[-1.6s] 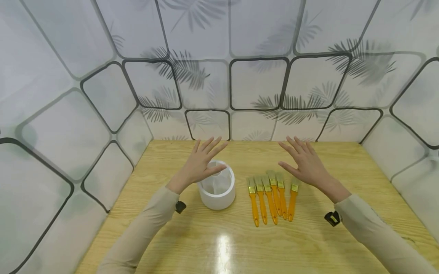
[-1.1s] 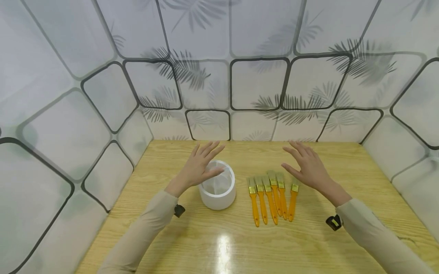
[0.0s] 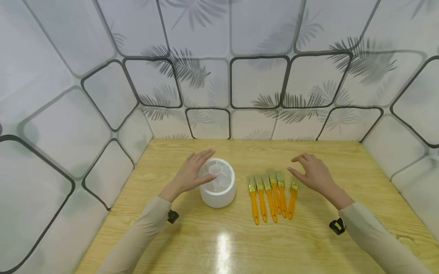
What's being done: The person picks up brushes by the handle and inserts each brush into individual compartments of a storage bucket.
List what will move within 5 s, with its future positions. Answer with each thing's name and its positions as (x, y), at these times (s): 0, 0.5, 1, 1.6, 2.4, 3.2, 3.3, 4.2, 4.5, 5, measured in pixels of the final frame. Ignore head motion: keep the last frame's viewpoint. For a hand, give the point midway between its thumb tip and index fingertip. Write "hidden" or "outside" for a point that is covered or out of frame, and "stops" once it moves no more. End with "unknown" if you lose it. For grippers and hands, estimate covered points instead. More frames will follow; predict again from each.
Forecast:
left hand: (215, 163) (213, 166) (212, 169) (209, 173) (208, 176) (206, 179) stops
right hand: (290, 166) (293, 177) (293, 181) (294, 188) (294, 195) (294, 196) (293, 196) (294, 198) (295, 198) (294, 195)

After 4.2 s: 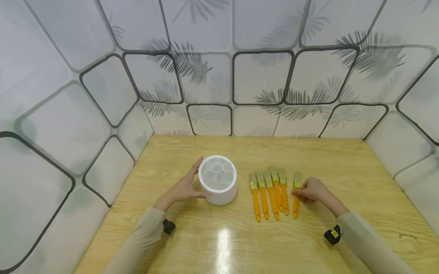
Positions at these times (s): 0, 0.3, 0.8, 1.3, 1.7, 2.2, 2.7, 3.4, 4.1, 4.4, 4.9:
orange-handled paintbrush: (296, 195) (298, 195) (298, 193) (298, 188) (297, 185) (294, 183) (293, 181) (291, 179) (288, 177) (287, 176) (283, 173)
right hand: (296, 196) (297, 196) (297, 192) (296, 186) (294, 181) (291, 179) (292, 175) (291, 174) (288, 173) (286, 172) (282, 170)

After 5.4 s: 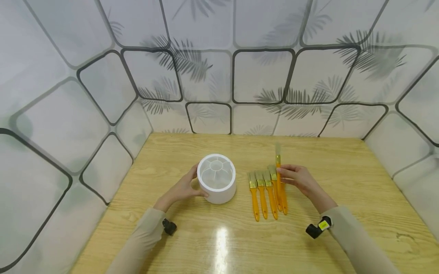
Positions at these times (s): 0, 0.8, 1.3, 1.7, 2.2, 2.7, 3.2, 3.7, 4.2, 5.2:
orange-handled paintbrush: (279, 170) (271, 166) (268, 163) (264, 160) (261, 158) (260, 156) (259, 155) (257, 154) (255, 154) (248, 149)
right hand: (278, 168) (271, 164) (267, 162) (263, 160) (261, 159) (260, 158) (259, 156) (257, 156) (255, 155) (248, 151)

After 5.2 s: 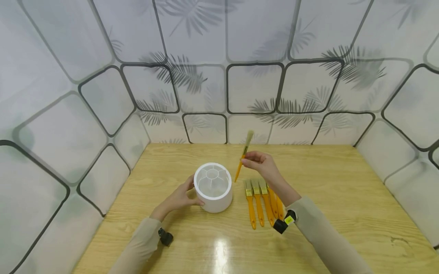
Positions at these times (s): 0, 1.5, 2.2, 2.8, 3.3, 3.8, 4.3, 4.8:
orange-handled paintbrush: (243, 157) (235, 158) (231, 161) (228, 166) (226, 168) (226, 170) stops
right hand: (242, 159) (233, 161) (230, 165) (228, 168) (226, 171) (225, 172) stops

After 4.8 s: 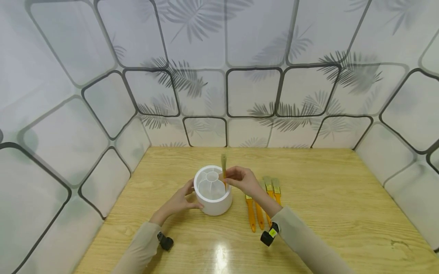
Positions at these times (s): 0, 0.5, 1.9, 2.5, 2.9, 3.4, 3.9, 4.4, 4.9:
right hand: (224, 177) (225, 176) (233, 174) (237, 175) (238, 175) (242, 175) (249, 175) (259, 177) (267, 180)

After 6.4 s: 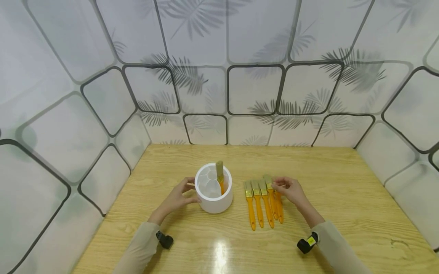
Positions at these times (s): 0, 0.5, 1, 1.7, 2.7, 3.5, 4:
right hand: (273, 183) (274, 188) (275, 192) (277, 194) (279, 195) stops

